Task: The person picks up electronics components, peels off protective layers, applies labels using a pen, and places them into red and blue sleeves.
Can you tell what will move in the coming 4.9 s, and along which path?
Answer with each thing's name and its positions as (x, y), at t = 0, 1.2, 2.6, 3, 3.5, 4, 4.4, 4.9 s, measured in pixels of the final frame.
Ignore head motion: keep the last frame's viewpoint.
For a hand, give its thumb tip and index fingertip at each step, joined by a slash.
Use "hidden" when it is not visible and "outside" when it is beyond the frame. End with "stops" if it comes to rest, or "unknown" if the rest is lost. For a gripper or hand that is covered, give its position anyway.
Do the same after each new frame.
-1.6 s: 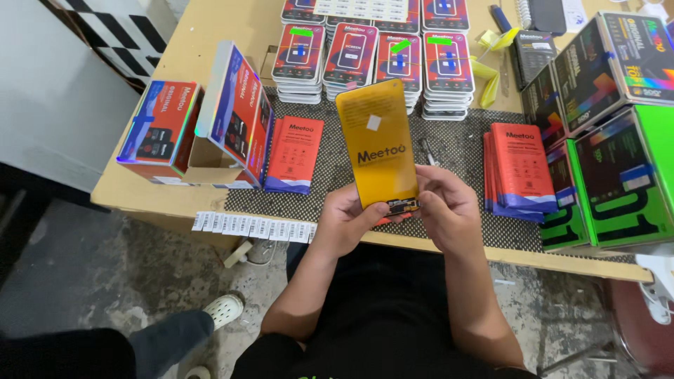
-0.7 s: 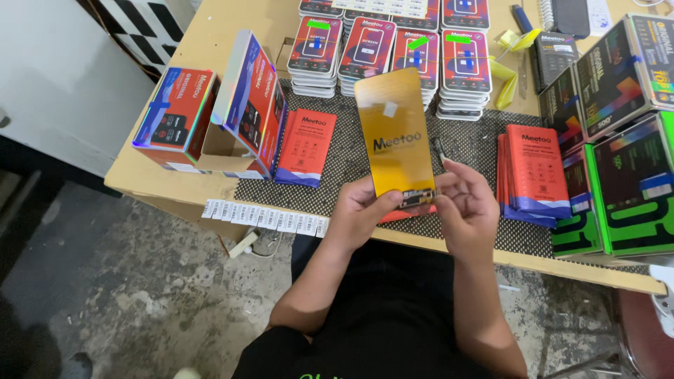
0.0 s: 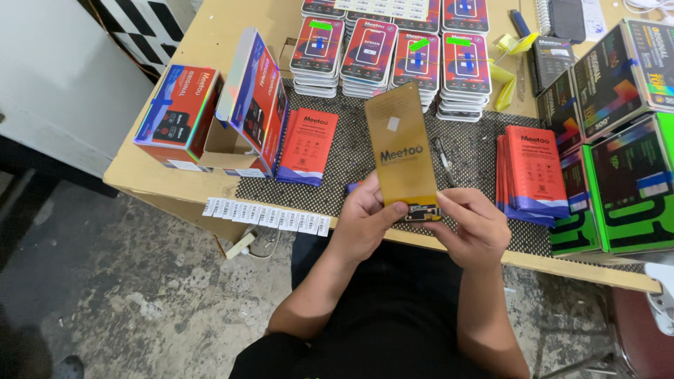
phone screen with yellow back: (402, 154) (434, 174) (417, 195) (399, 191) (427, 172) (399, 149) (421, 173) (420, 186)
clear printed protective film: hidden hidden hidden hidden (427, 172) (385, 206) (427, 222) (417, 236)
left hand: (415, 207)/(411, 162) (422, 253)/(410, 172) (378, 201)/(393, 179) (389, 207)/(392, 203) (409, 222)/(408, 205) (380, 201)/(374, 197) (375, 224)/(378, 199) (364, 211)/(369, 182)
right hand: (420, 225)/(438, 202) (449, 174)/(470, 138) (429, 193)/(442, 155) (485, 167)/(456, 145) (478, 148)/(485, 148) (412, 253)/(414, 248) (505, 225)/(496, 225) (486, 247)/(482, 243)

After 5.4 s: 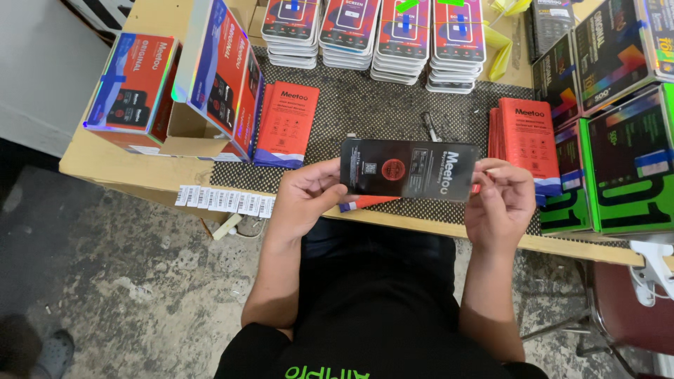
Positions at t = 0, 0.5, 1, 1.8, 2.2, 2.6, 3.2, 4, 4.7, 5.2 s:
phone screen with yellow back: (409, 169) (409, 173) (407, 182) (411, 181) (395, 153) (413, 142) (405, 131) (405, 139) (391, 163) (367, 178)
clear printed protective film: (411, 171) (407, 178) (407, 180) (418, 176) (395, 153) (413, 142) (405, 131) (405, 139) (391, 163) (367, 178)
left hand: (348, 194)/(353, 167) (345, 192)/(353, 163) (350, 190)/(365, 184) (355, 175)/(347, 190) (344, 167)/(355, 169) (372, 189)/(382, 182) (382, 191)/(381, 175) (387, 205)/(379, 181) (378, 190)/(369, 154) (347, 149)/(352, 132)
right hand: (489, 192)/(496, 181) (470, 206)/(470, 202) (479, 184)/(476, 184) (497, 183)/(499, 183) (494, 179)/(494, 186) (396, 219)/(386, 181) (389, 198)/(389, 177) (408, 182)/(393, 184) (399, 206)/(394, 196) (382, 221)/(374, 207)

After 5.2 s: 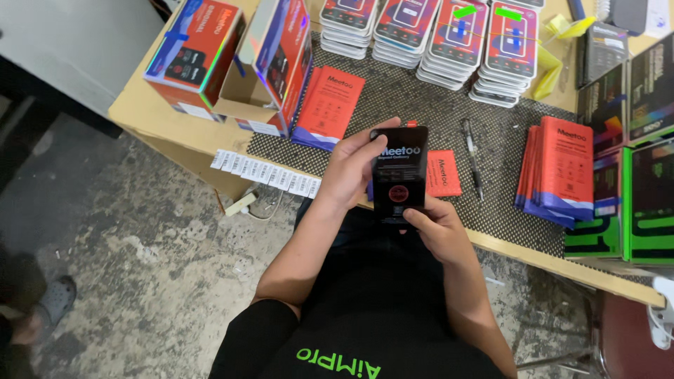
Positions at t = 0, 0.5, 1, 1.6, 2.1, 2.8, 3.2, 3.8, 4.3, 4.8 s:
phone screen with yellow back: (400, 175) (389, 153) (283, 145) (306, 143) (327, 141) (387, 163) (369, 144) (371, 137) (370, 149) (371, 158)
clear printed protective film: (400, 175) (389, 153) hidden hidden hidden hidden hidden hidden hidden hidden
small white barcode label: (315, 188) (315, 188) (335, 194) (345, 165) (356, 149) (425, 125) (399, 192) (382, 163) (373, 168) (370, 171)
left hand: (387, 143)/(395, 127) (403, 204)/(377, 149) (288, 185)/(303, 143) (312, 174)/(317, 147) (326, 162)/(335, 141) (381, 181)/(381, 150) (361, 154)/(359, 131) (366, 155)/(361, 126) (358, 161)/(360, 135) (352, 159)/(372, 141)
right hand: (407, 220)/(401, 205) (388, 205)/(386, 183) (357, 236)/(346, 209) (322, 228)/(320, 197) (337, 214)/(332, 179) (397, 162)/(407, 149) (398, 202)/(411, 176) (372, 171)/(383, 151) (400, 156)/(445, 121) (441, 191)/(460, 169)

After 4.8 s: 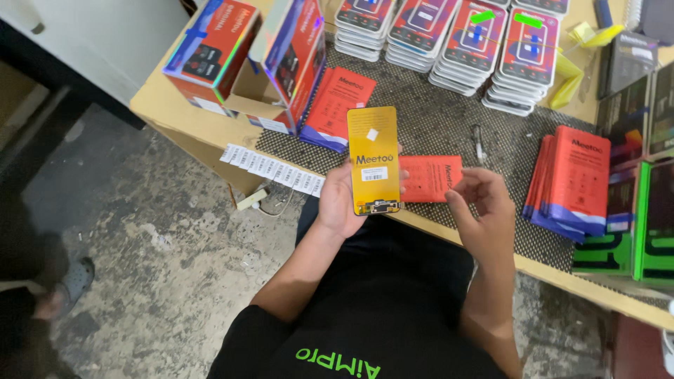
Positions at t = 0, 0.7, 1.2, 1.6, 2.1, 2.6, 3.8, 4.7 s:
phone screen with yellow back: (375, 160) (379, 159) (422, 159) (422, 153) (428, 149) (432, 156) (422, 157) (422, 155)
red and blue sleeve: (427, 178) (427, 178) (427, 178) (427, 178) (427, 178) (418, 142) (422, 162) (422, 162)
small white barcode label: (374, 174) (381, 174) (414, 178) (412, 168) (417, 163) (425, 170) (417, 164) (415, 165)
black and clear pen: (479, 145) (479, 145) (481, 155) (480, 178) (485, 155) (496, 141) (438, 203) (427, 169)
left hand: (356, 160)/(377, 144) (384, 200)/(382, 146) (413, 197)/(422, 157) (411, 186)/(409, 128) (420, 180)/(419, 124) (424, 179)/(428, 134) (407, 189)/(408, 168) (407, 190)/(417, 175)
right hand: (444, 197)/(464, 177) (400, 229)/(399, 214) (488, 188)/(494, 174) (471, 209)/(471, 208) (473, 178)/(479, 183) (475, 163)/(484, 163) (429, 199)/(423, 192) (422, 166)/(436, 147)

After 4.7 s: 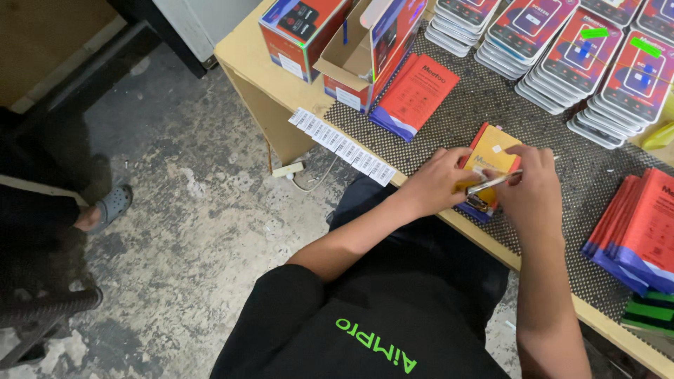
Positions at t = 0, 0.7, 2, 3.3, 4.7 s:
phone screen with yellow back: (490, 166) (489, 169) (490, 168) (490, 170) (515, 171)
black and clear pen: (495, 181) (598, 186) (578, 190) (620, 179) (634, 230)
left hand: (463, 198)/(478, 185) (467, 202)/(494, 172) (470, 201)/(479, 183) (469, 202)/(481, 180) (463, 171)/(482, 176)
right hand: (489, 177)/(509, 161) (537, 169)/(517, 186) (492, 184)/(503, 183) (541, 173)/(543, 193) (540, 218)/(569, 211)

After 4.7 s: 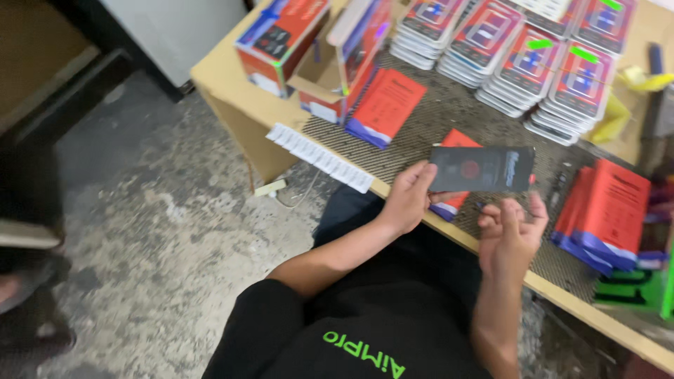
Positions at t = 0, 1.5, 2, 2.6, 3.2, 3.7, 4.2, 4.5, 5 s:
phone screen with yellow back: (481, 168) (586, 192) (565, 195) (586, 199) (572, 189) hidden hidden hidden hidden
clear printed protective film: (481, 168) (586, 192) (565, 195) (586, 199) (572, 189) hidden hidden hidden hidden
red and blue sleeve: (453, 174) (436, 188) (434, 189) (468, 182) (514, 177) (544, 173) (630, 203) (622, 206) (634, 235)
left hand: (435, 172)/(453, 176) (455, 222)/(464, 155) (459, 217)/(483, 167) (494, 213)/(518, 156) (538, 217)/(543, 143) (566, 218)/(551, 107) (579, 229)/(585, 181) (589, 237)/(591, 203) (460, 167)/(444, 132)
right hand: (509, 211)/(534, 204) (549, 208)/(584, 180) (552, 205)/(576, 190) (552, 211)/(614, 179) (581, 216)/(588, 177) (491, 234)/(500, 222) (580, 268)/(636, 252) (583, 264)/(610, 251) (532, 241)/(536, 222)

